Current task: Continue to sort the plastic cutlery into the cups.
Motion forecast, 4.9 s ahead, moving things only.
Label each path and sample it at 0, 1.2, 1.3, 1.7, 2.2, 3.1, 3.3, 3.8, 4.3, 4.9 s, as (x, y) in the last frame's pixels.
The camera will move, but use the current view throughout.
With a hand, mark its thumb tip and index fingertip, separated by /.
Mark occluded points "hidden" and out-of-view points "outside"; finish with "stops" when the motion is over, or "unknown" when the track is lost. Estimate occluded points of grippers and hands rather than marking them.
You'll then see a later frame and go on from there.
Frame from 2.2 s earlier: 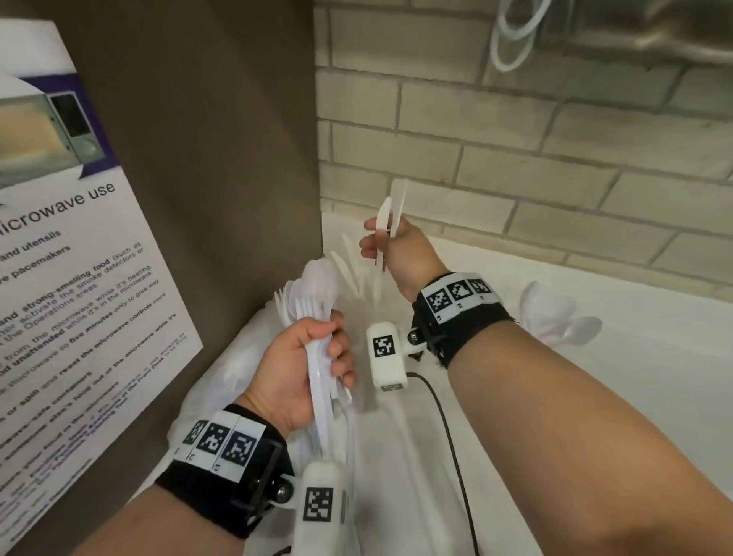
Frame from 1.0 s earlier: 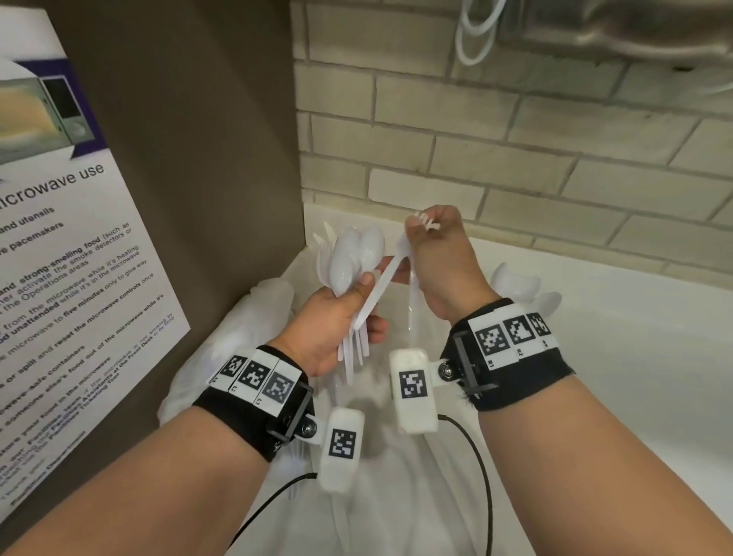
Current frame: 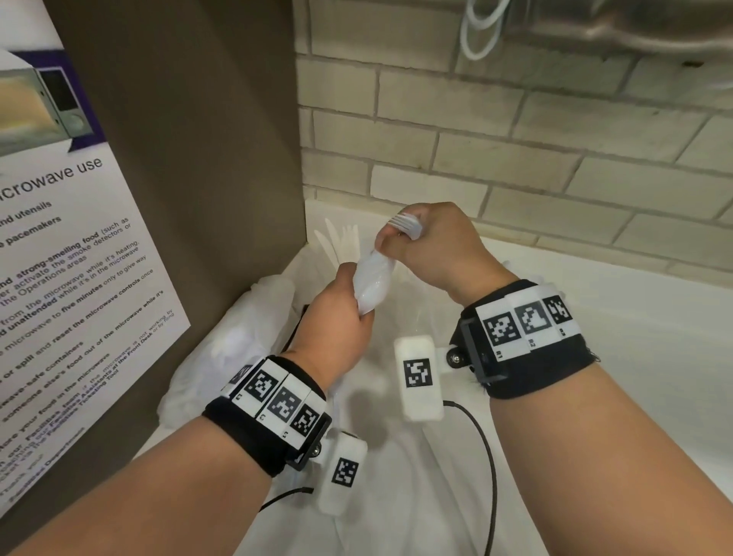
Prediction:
bunch of white plastic spoons: (369, 287) (381, 303) (382, 304) (378, 307) (362, 302) (378, 295) (387, 296) (388, 309) (389, 314) (399, 315)
bunch of white plastic forks: (403, 229) (410, 234) (409, 237) (502, 180) (462, 227) hidden hidden hidden hidden hidden
left hand: (366, 297)/(364, 272) (396, 306)/(385, 317) (401, 309)/(392, 322) (405, 315)/(407, 322) (374, 284)/(397, 299) (398, 299)/(403, 310) (404, 298)/(411, 319) (397, 301)/(410, 307) (424, 330)/(411, 309) (410, 317)/(417, 332)
right hand: (383, 234)/(380, 240) (380, 242)/(387, 237) (378, 248)/(384, 244) (492, 136)/(500, 125) (447, 201)/(454, 192) (371, 274)/(390, 245) (375, 279)/(386, 259) (396, 256)/(401, 255) (382, 274)/(379, 264) (395, 271)/(396, 259)

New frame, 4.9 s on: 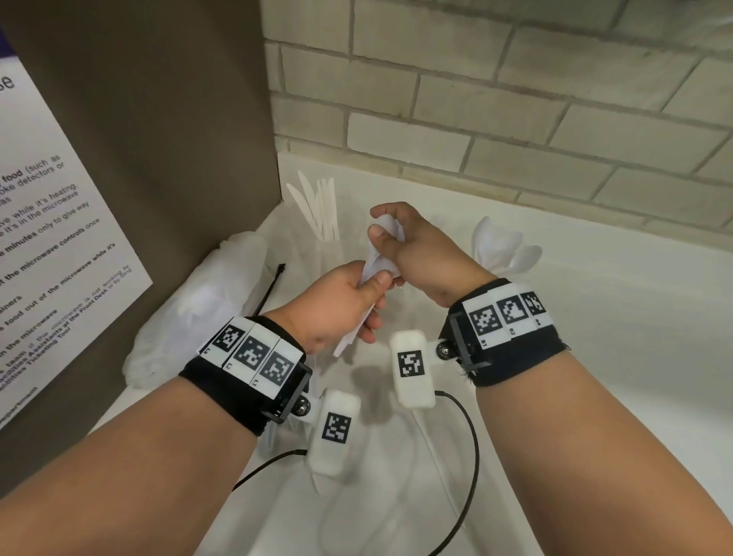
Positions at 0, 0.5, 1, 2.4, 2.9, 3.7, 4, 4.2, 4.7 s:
bunch of white plastic spoons: (373, 269) (411, 262) (525, 199) (484, 259) stops
bunch of mixed plastic cutlery: hidden hidden hidden (303, 372) (319, 361) (316, 349) (319, 348) (333, 305) (426, 400)
left hand: (385, 272)/(393, 288) (411, 304)/(405, 306) (429, 396)/(440, 367) (265, 371)/(278, 347) (293, 367)/(311, 340) (308, 354)/(310, 319) (282, 309)/(295, 285) (279, 294)/(279, 269) (337, 330)/(346, 318)
right hand: (370, 224)/(371, 212) (402, 242)/(407, 212) (539, 172)/(539, 139) (296, 388)/(333, 385) (329, 379)/(336, 348) (338, 368)/(342, 352) (340, 359)/(340, 344) (345, 326)/(345, 321) (454, 444)/(427, 424)

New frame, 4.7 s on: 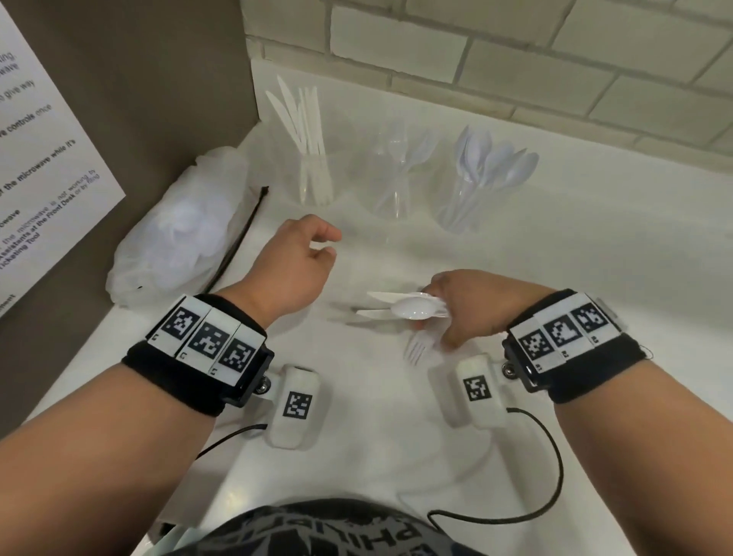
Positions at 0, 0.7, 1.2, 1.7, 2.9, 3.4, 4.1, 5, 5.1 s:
bunch of mixed plastic cutlery: (418, 310) (384, 162) (371, 176) (329, 201) (295, 198) (308, 194) (311, 197) (284, 178) (284, 177)
small bunch of white plastic knives: hidden (388, 141) (372, 167) (326, 187) (293, 191) (318, 176) (403, 67) (330, 147) (332, 145)
white plastic fork: (421, 342) (362, 143) (351, 150) hidden (272, 159) (293, 169) (299, 185) (265, 168) (266, 167)
left hand: (329, 244)/(338, 233) (350, 221)/(385, 239) (293, 198)/(357, 206) (352, 169)/(338, 121) (317, 198)/(318, 212) (331, 197)/(324, 209) (325, 213)/(325, 221) (287, 181)/(307, 185) (289, 181)/(307, 184)
right hand: (444, 347)/(419, 331) (347, 154)/(342, 165) (328, 184)/(334, 190) (304, 258)/(316, 249) (338, 116)/(346, 120) (311, 124)/(319, 125) outside (310, 148)/(313, 161) (311, 148)/(310, 159)

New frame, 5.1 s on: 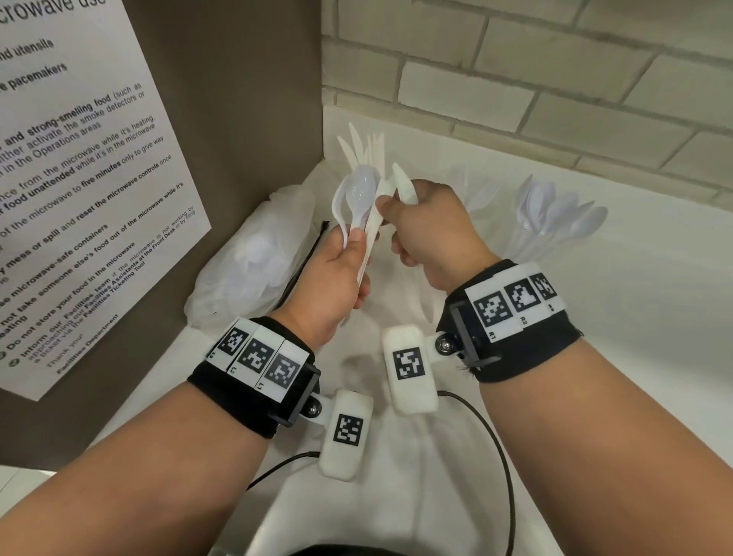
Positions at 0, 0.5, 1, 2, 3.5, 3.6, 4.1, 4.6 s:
translucent zip bag of cutlery: (252, 258) (252, 258) (252, 258) (252, 258) (252, 258) (252, 258) (282, 267) (352, 287)
bunch of mixed plastic cutlery: (355, 221) (331, 211) (319, 209) (384, 231) hidden hidden hidden hidden
small bunch of white plastic knives: (403, 195) (446, 119) (389, 150) (385, 161) stops
white plastic fork: (340, 212) (316, 207) (304, 208) (453, 129) hidden hidden hidden hidden
left hand: (360, 226)/(375, 228) (335, 224)/(354, 235) (325, 223)/(344, 235) (374, 245)/(392, 255) (324, 260)/(317, 221) (315, 264)/(319, 222) (302, 288)/(323, 255) (339, 261)/(324, 233)
right hand: (383, 197)/(382, 207) (458, 96)/(446, 80) (371, 129)/(376, 123) (489, 92)/(490, 78) (600, 157)/(592, 130) (571, 190)/(568, 171) (411, 224)/(402, 221) (396, 257)/(385, 251)

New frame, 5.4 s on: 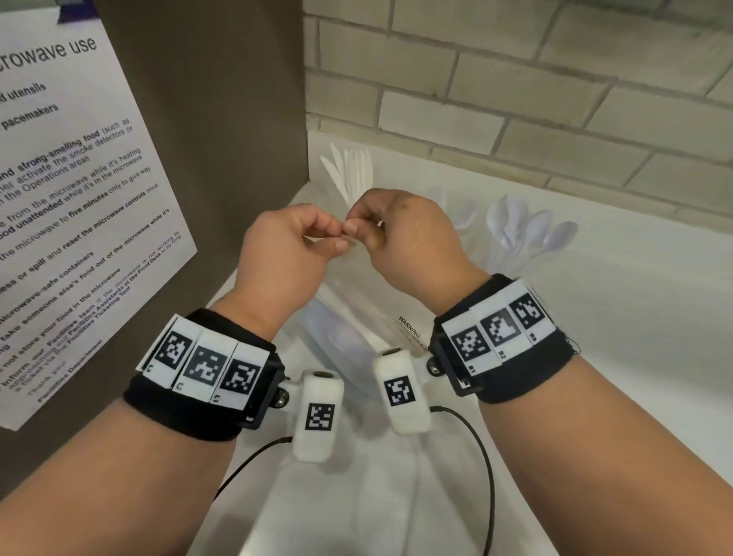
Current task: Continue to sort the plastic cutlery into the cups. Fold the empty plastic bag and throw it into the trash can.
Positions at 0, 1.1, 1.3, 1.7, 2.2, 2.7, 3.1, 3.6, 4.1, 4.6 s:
translucent zip bag of cutlery: (349, 321) (356, 310) (354, 311) (356, 315) (367, 271) (369, 298) (368, 302) (371, 297) (370, 317) (369, 327)
left hand: (351, 234)/(345, 232) (378, 214)/(363, 242) (344, 223)/(344, 228) (364, 263)/(360, 237) (308, 215)/(340, 198) (321, 243)/(349, 233) (330, 240)/(326, 250) (314, 241)/(320, 228) (356, 272)/(367, 279) (313, 285)/(354, 281)
right hand: (347, 218)/(348, 224) (429, 265)/(426, 265) (430, 299)/(437, 302) (388, 244)/(386, 265) (421, 223)/(401, 237) (399, 252)/(405, 255) (405, 273)/(399, 235) (420, 268)/(419, 211) (417, 271)/(415, 261) (404, 331)/(396, 308)

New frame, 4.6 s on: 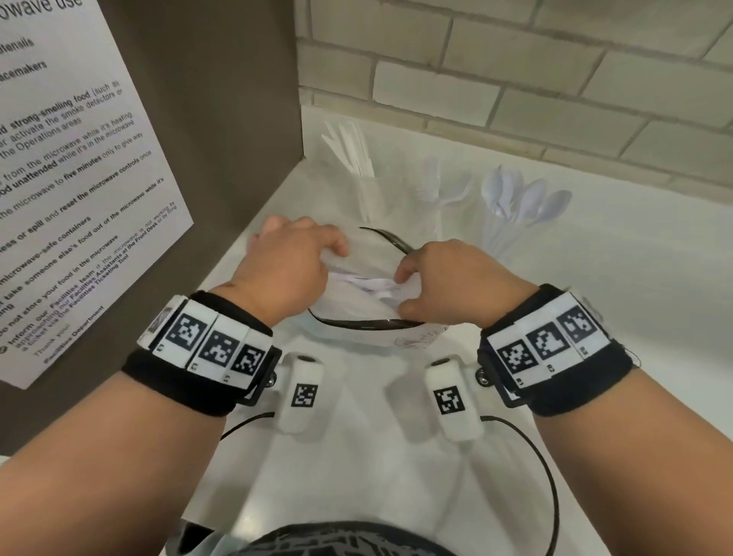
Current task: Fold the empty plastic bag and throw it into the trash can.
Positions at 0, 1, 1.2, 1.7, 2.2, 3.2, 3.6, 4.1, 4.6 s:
translucent zip bag of cutlery: (364, 292) (372, 296) (375, 304) (377, 311) (373, 317) (364, 318) (364, 325) stops
left hand: (309, 253)/(349, 249) (336, 280)/(338, 296) (350, 289)/(327, 292) (354, 244)/(361, 220) (355, 250)/(361, 250) (332, 301)/(343, 259) (332, 310)/(341, 258) stops
right hand: (398, 296)/(391, 276) (387, 258)/(396, 245) (413, 314)/(399, 275) (387, 298)/(402, 263) (407, 319)/(391, 280) (380, 324)/(384, 305) (367, 341)/(377, 305) (378, 326)/(385, 301) (369, 323)/(384, 309)

